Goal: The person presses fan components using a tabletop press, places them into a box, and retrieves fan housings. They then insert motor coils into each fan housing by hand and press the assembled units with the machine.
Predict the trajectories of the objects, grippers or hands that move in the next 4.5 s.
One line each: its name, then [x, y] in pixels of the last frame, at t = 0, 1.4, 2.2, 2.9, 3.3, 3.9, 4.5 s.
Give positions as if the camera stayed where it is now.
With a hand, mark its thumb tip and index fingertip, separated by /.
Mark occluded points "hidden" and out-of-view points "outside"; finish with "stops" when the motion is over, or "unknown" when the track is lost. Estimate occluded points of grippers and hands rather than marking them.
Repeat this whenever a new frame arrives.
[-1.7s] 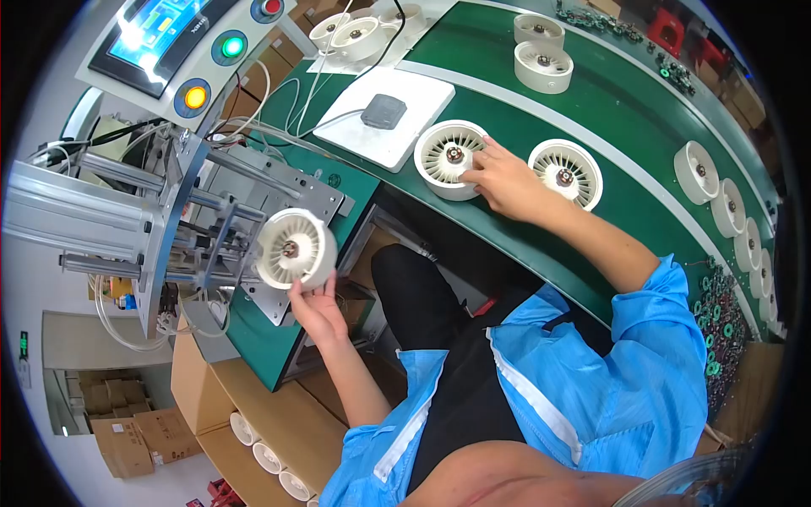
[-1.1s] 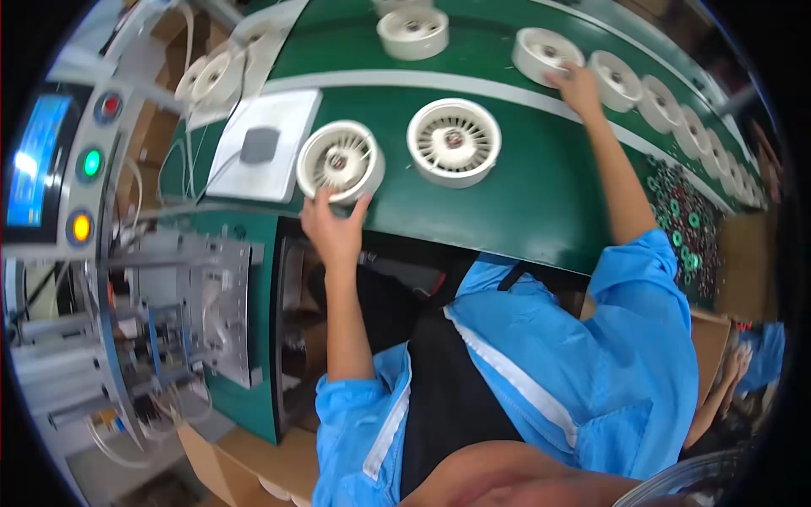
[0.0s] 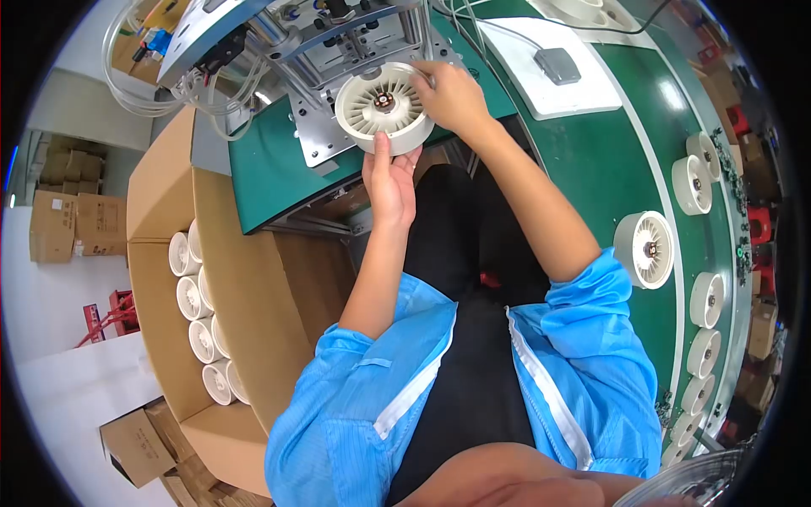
white fan housing with motor coil: [384, 108] [390, 119] [647, 178] [714, 321] stops
white fan housing with motor coil: [692, 185] [654, 148] [640, 172] [621, 199] [396, 114] [385, 105] [395, 109]
left hand: [372, 134]/[384, 119] [377, 137]/[391, 135] [577, 203]/[568, 163] [577, 238]/[583, 188] [401, 148]/[393, 128] [381, 136]/[400, 129] [378, 135]/[397, 138]
right hand: [409, 84]/[408, 70] [645, 174]/[655, 156] [615, 223]/[643, 199] [644, 216]/[645, 188] [429, 109]/[428, 92] [389, 107]/[379, 83] [703, 167]/[714, 174]

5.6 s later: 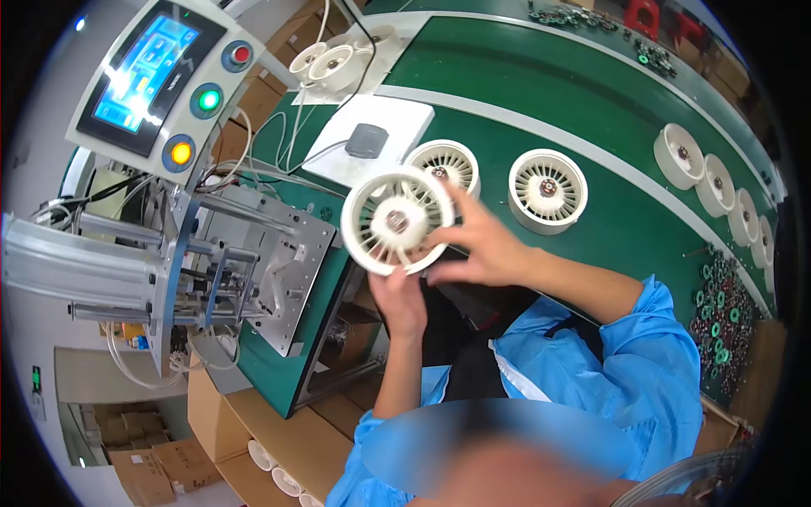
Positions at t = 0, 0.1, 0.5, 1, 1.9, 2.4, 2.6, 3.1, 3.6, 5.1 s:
white fan housing with motor coil: [547, 190] [547, 190] [547, 190] [547, 190] [547, 190] [547, 190] [547, 190] [524, 184] [438, 174] [290, 306]
white fan housing with motor coil: [397, 221] [452, 154] [626, 115] [642, 137] stops
white fan housing with motor coil: [444, 171] [442, 172] [436, 176] [332, 296] [276, 305] [281, 294] [288, 300] [294, 293] [293, 289] [647, 130]
left hand: [394, 263]/[385, 233] [420, 223]/[402, 201] [453, 213]/[426, 199] [346, 324]/[319, 295] [288, 314]/[311, 302] [293, 311]/[314, 310] [288, 316]/[312, 300] [288, 317]/[312, 304] [289, 310]/[289, 298] [315, 323]/[309, 311]
right hand: [436, 279]/[424, 237] [476, 206]/[481, 172] [612, 134]/[624, 113] [347, 251]/[328, 240] [284, 295]/[276, 285] [325, 157]/[344, 140] [363, 142]/[370, 115] [541, 213]/[542, 201] [485, 196]/[485, 157] [315, 280]/[302, 262]

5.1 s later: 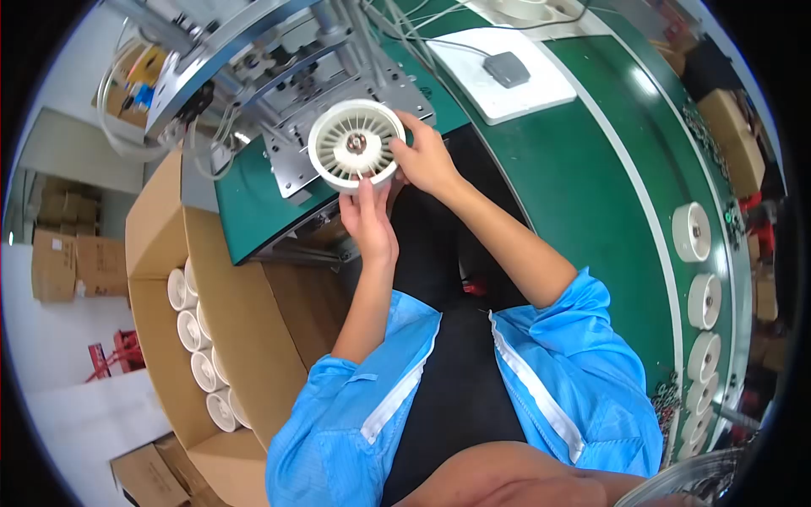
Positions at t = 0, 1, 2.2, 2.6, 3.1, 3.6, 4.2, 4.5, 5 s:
white fan housing with motor coil: [356, 146] [340, 134] [361, 135] [517, 136] [677, 199] [689, 244] stops
left hand: [361, 182]/[356, 166] [343, 159]/[357, 176] [338, 154]/[339, 149] [469, 160]/[452, 141] unknown
right hand: [394, 140]/[388, 116] [429, 56]/[442, 38] [523, 162]/[517, 153] [507, 184]/[517, 160] [657, 201]/[669, 198] [603, 202]/[601, 191] [613, 206]/[609, 197] [616, 211]/[612, 202] [604, 207]/[602, 199]

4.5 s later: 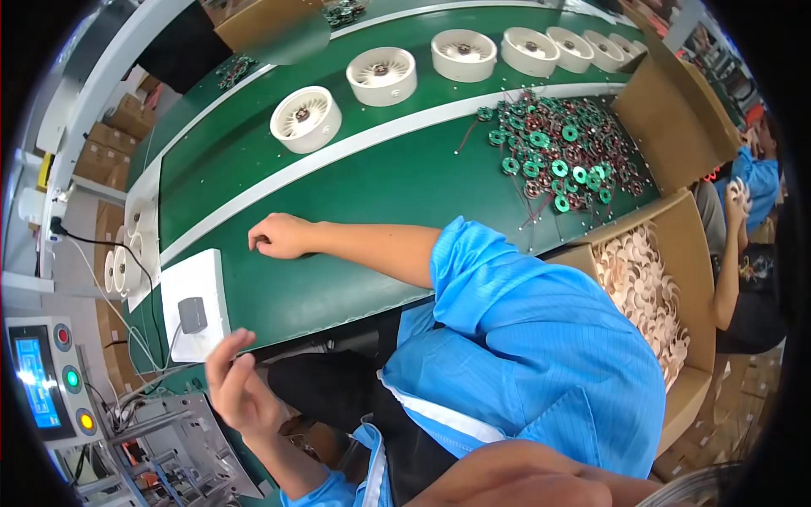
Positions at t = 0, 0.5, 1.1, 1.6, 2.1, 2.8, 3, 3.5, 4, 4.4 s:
white fan housing: hidden hidden hidden outside outside outside [324, 395] [383, 236] stops
white fan housing: hidden hidden hidden hidden hidden hidden [291, 452] [312, 282] [305, 269] [305, 269]
white fan housing: hidden hidden hidden hidden hidden outside [207, 322] [345, 167] stops
white fan housing: hidden hidden hidden hidden hidden hidden [187, 389] [278, 202] stops
left hand: [243, 361]/[245, 351] outside outside outside outside outside [267, 431]/[270, 408] [316, 245]/[347, 231] [300, 348]/[368, 310] [322, 387]/[366, 360]
right hand: [263, 245]/[257, 246] [263, 256]/[258, 255] [265, 239]/[261, 238] [267, 243]/[262, 238] [274, 256]/[272, 254] [304, 142]/[296, 135] [439, 67]/[431, 60] [480, 116]/[478, 105] outside unknown

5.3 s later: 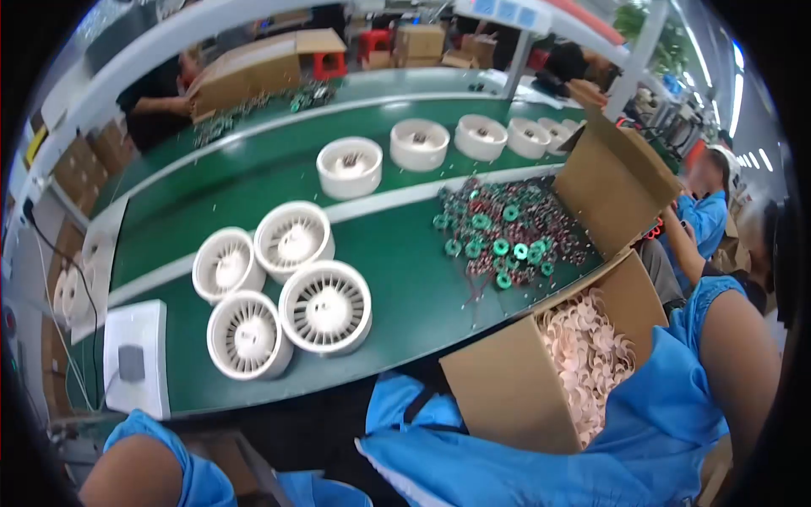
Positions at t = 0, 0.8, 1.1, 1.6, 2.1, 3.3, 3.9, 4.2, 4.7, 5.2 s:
white fan housing: [324, 307] [353, 292] [358, 283] [358, 283] [358, 283] [358, 283] [358, 283] [358, 283] [370, 285] [365, 237]
copper motor coil with wires: hidden [390, 209] [383, 215] [372, 228] [366, 227] [367, 220] [361, 230] [363, 238] [370, 254] [370, 228]
left hand: [123, 360]/[116, 305] [338, 342]/[349, 320] [297, 259]/[293, 204] [85, 261]/[88, 259] [354, 295]/[329, 208] [329, 269]/[334, 260] [335, 274]/[336, 266] [341, 293]/[342, 274] [342, 321]/[334, 285] [353, 286]/[335, 258]

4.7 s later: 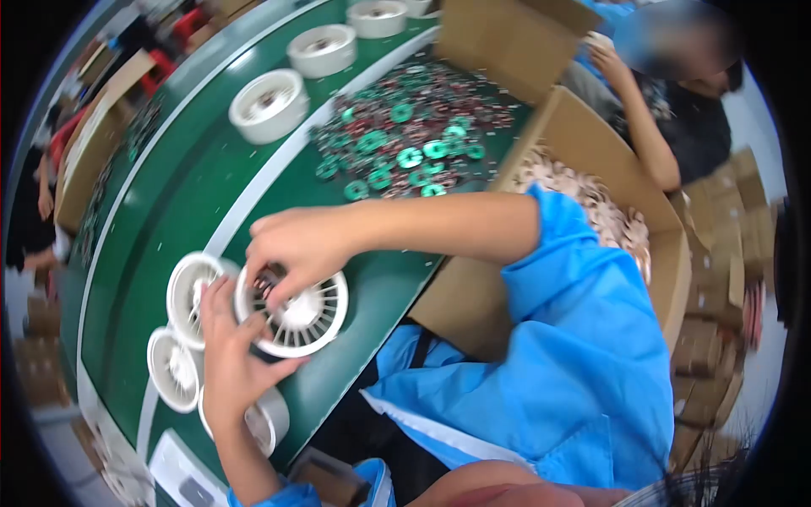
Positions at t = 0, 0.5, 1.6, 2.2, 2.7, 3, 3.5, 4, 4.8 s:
white fan housing: [294, 304] [247, 274] [223, 276] [223, 266] [208, 258] [110, 408] [210, 459] stops
copper motor coil with wires: [267, 284] [240, 264] [223, 270] [227, 261] [208, 256] [105, 413] [206, 463] stops
copper motor coil with wires: hidden hidden hidden hidden hidden hidden [320, 158] [292, 200] [228, 328]
left hand: [296, 360]/[261, 337] [275, 331]/[236, 323] [260, 326]/[225, 326] [269, 326]/[233, 322] [245, 325]/[205, 319] [157, 442]/[135, 464] [239, 470]/[228, 486] [297, 418]/[254, 428] [274, 376]/[262, 360]
right hand: [282, 310]/[259, 291] [256, 294]/[227, 264] [244, 295]/[221, 269] [239, 285]/[205, 263] [224, 223]/[202, 189] [316, 165]/[309, 150] [327, 165]/[314, 154] [266, 126]/[261, 108] [241, 342]/[221, 333]

